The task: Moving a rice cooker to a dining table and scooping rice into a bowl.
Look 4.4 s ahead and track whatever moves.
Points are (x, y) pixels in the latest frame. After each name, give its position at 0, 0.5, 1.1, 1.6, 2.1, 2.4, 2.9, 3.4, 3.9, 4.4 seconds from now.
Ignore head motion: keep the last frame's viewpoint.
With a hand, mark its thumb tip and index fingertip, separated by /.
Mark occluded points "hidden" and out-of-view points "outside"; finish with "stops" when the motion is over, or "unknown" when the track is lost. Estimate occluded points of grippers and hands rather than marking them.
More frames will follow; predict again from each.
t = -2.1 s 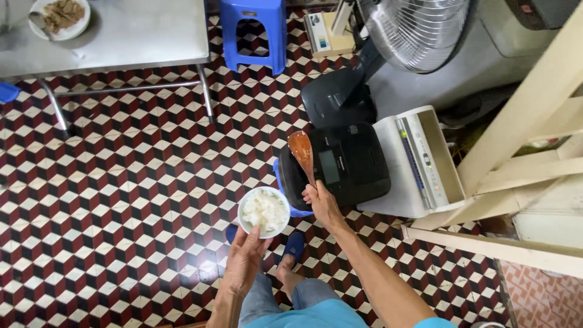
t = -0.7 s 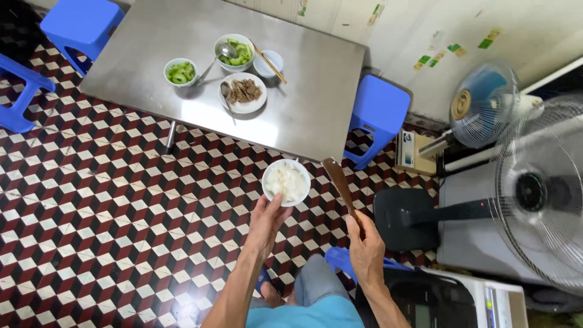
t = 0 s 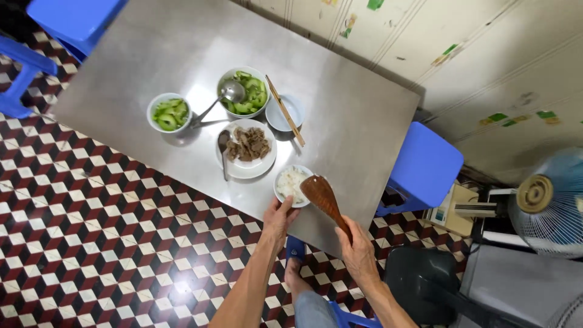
small white bowl of rice: (294, 186) (297, 166) (305, 213) stops
brown wooden rice paddle: (326, 202) (321, 182) (326, 181) (336, 214) stops
left hand: (290, 197)/(290, 191) (297, 180)/(286, 176) (291, 200)/(284, 196) (279, 238)/(277, 221) outside/(222, 326) outside outside outside outside outside
right hand: (338, 232)/(342, 216) (336, 202)/(336, 192) (337, 197)/(341, 184) (322, 235)/(329, 208) outside outside outside outside outside outside

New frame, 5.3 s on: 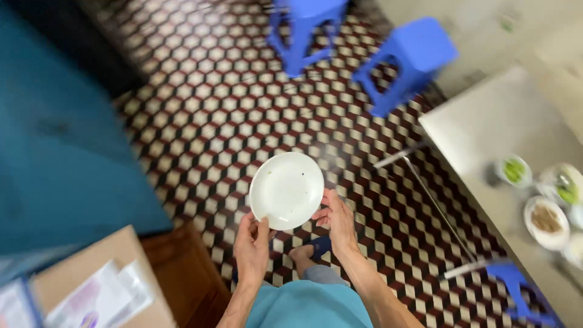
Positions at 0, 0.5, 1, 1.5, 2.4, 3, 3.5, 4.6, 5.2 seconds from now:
empty white plate: (287, 190) (450, 148) (502, 118) (490, 128) (487, 123) hidden hidden hidden hidden
left hand: (266, 222)/(263, 213) (400, 148)/(392, 146) (458, 119)/(452, 120) (451, 133)/(445, 134) (448, 167)/(442, 173) (473, 307)/(452, 310) outside outside outside
right hand: (333, 194)/(318, 192) (458, 186)/(432, 178) (477, 161)/(463, 167) (471, 152)/(462, 162) (468, 194)/(461, 192) outside/(436, 315) outside outside outside

